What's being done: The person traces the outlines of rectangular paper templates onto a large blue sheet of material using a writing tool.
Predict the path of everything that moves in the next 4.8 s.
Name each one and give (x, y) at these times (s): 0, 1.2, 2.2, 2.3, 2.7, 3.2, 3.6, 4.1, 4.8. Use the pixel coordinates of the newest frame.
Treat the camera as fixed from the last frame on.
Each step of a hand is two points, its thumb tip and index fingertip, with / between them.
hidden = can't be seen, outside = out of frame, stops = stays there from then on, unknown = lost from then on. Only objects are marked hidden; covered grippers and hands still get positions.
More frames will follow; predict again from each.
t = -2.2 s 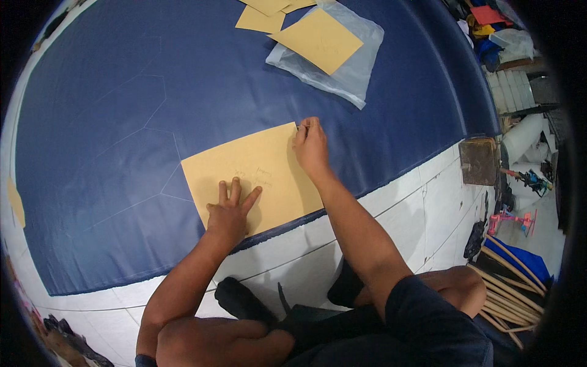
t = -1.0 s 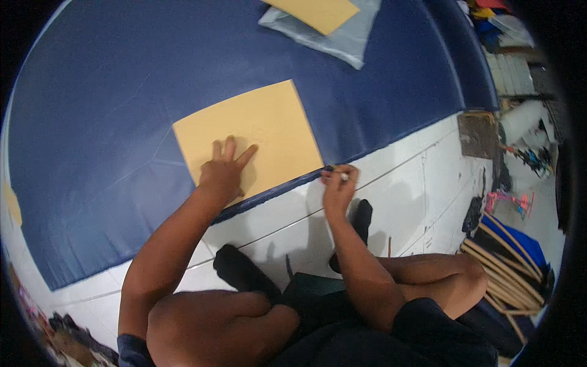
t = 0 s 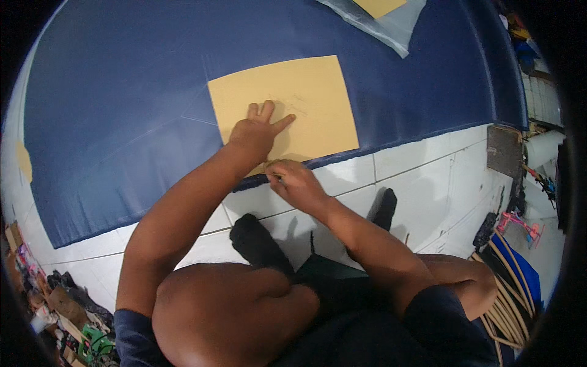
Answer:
large tan paper template: (284, 113) (284, 111) outside (147, 34) (167, 104) (106, 134) outside (242, 18) (242, 20)
thin yellow pen: (278, 178) (361, 121) hidden outside (264, 61) (328, 39) (358, 32) (382, 29) (348, 94)
left hand: (261, 158)/(293, 117) (255, 162)/(277, 116) (87, 98)/(128, 77) (81, 100)/(121, 78) (120, 134)/(105, 116) (67, 172)/(53, 146) (77, 54)/(60, 56) (229, 64)/(209, 63) (208, 87)/(201, 82)
right hand: (271, 179)/(271, 172) (364, 121)/(362, 121) unknown

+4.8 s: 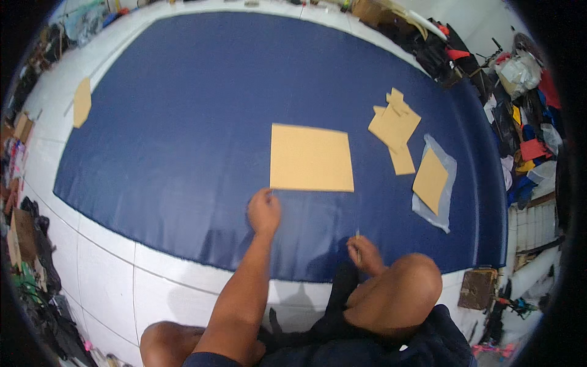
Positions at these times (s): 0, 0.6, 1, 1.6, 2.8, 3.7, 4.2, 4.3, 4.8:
large tan paper template: (312, 159) (312, 159) (312, 159) (312, 161) (317, 173) stops
thin yellow pen: (358, 240) (404, 282) (375, 247) (353, 180) (359, 204) (368, 206) (366, 207) (370, 209) (374, 205)
left hand: (271, 198)/(268, 191) (327, 236)/(327, 224) (302, 226)/(303, 213) (300, 248)/(298, 229) (309, 206)/(300, 190) (306, 208)/(296, 190) (305, 210)/(293, 191) (311, 210)/(299, 190) (316, 207)/(305, 185)
right hand: (350, 249)/(350, 244) (396, 282)/(400, 280) (369, 249)/(369, 245) (346, 182)/(346, 171) (347, 208)/(350, 195) (354, 209)/(360, 197) (352, 210)/(358, 198) (357, 212)/(362, 200) (363, 207)/(366, 197)

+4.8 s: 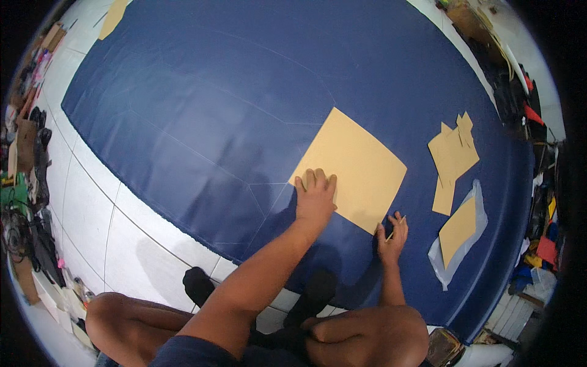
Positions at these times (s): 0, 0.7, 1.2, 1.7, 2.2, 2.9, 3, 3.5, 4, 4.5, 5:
thin yellow pen: (394, 229) (342, 132) (342, 128) (318, 149) (319, 151) (340, 108) (340, 107) (384, 148) (406, 172) (407, 173) (404, 169)
left hand: (334, 207)/(332, 176) (334, 203)/(334, 175) (332, 198)/(333, 167) (332, 200)/(331, 165) (332, 204)/(332, 165) (329, 205)/(336, 156) (330, 204)/(337, 156) (328, 209)/(335, 154) (317, 203)/(343, 159) (323, 207)/(359, 172) (324, 203)/(373, 190)
right hand: (382, 226)/(390, 217) (333, 138)/(333, 127) (334, 133)/(334, 124) (311, 152)/(306, 149) (312, 153)/(311, 151) (338, 104)/(339, 104) (338, 105)/(340, 105) (383, 146)/(385, 145) (406, 169)/(406, 169) (406, 171)/(406, 170) (403, 175)/(404, 170)

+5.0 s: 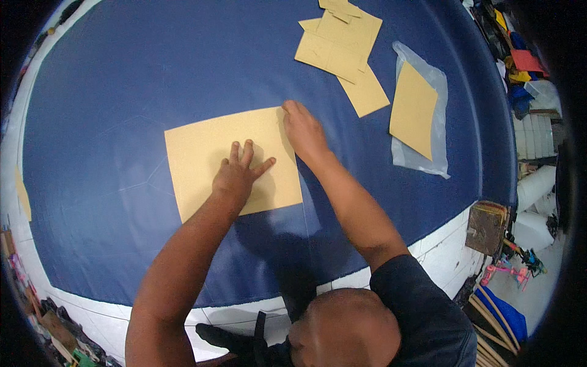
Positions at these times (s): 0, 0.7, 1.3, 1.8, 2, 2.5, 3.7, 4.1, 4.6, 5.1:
large tan paper template: (233, 162) (232, 160) (234, 163) (232, 163) (234, 164) (214, 179) hidden hidden hidden hidden
thin yellow pen: (285, 108) hidden hidden hidden hidden (319, 173) (306, 160) (302, 163) (376, 116) (466, 60)
left hand: (237, 207)/(272, 155) (235, 207)/(269, 157) (278, 197)/(267, 155) (275, 199)/(266, 156) (277, 199)/(268, 156) (257, 212)/(240, 176) unknown
right hand: (289, 115)/(287, 109) (309, 201)/(308, 194) (307, 199)/(307, 195) (293, 167)/(294, 161) (287, 125)/(288, 120) (315, 174)/(312, 166) (299, 176)/(301, 172) (300, 180)/(300, 173) (423, 142)/(419, 134) (461, 60)/(459, 69)

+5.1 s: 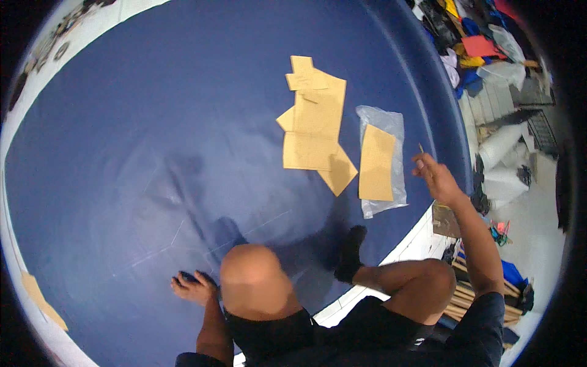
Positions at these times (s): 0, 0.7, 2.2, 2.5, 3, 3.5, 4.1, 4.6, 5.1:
thin yellow pen: (425, 159) (347, 168) hidden hidden hidden (361, 165) (362, 153) (365, 128) (242, 142)
tan paper template with curved edge: (377, 163) (377, 163) (377, 163) (377, 163) (377, 163) (382, 152) (390, 131) (321, 178) (230, 200)
tan rectangular paper template: (319, 110) (319, 110) (333, 105) (334, 111) (339, 106) stops
left hand: (194, 271)/(177, 273) (154, 267)/(139, 262) (192, 256)/(177, 249) (205, 253)/(190, 245) (192, 259)/(180, 251) (178, 256)/(168, 249) (153, 276)/(142, 271) (177, 252)/(162, 256) (178, 248)/(163, 252)
right hand: (420, 164)/(417, 165) (342, 176)/(344, 163) (346, 108)/(352, 107) (342, 117)/(348, 115) (362, 111)/(366, 112) (358, 166)/(370, 158) (399, 152)/(403, 139) (345, 151)/(363, 143) (237, 160)/(237, 148)

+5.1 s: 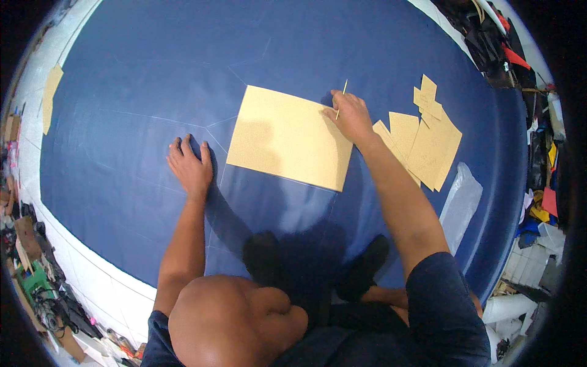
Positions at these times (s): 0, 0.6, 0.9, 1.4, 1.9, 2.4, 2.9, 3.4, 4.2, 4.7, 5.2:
thin yellow pen: (341, 100) (336, 160) (337, 161) (319, 165) (333, 92) (328, 97) (340, 42) (368, 40) (336, 28) (405, 108) (449, 180)
tan paper template with curved edge: (292, 138) (289, 137) (289, 137) (287, 135) (313, 68) (307, 73) (321, 26) (351, 22) (322, 18) (296, 51) (296, 51)
left hand: (202, 144)/(185, 136) (199, 146)/(182, 138) (203, 146)/(185, 138) (202, 148)/(185, 140) (202, 151)/(185, 143) (223, 58)/(208, 55) (234, 52)/(214, 50) (232, 58)/(211, 55) (221, 56)/(203, 55) (217, 48)/(199, 49) (195, 87)/(191, 80)
right hand: (324, 112)/(333, 101) (318, 167)/(321, 150) (320, 167)/(324, 150) (302, 172)/(307, 152) (318, 95)/(326, 81) (314, 99)/(321, 84) (326, 42)/(333, 34) (349, 36)/(358, 32) (321, 26)/(329, 21) (393, 124)/(397, 119) (442, 173)/(445, 179)

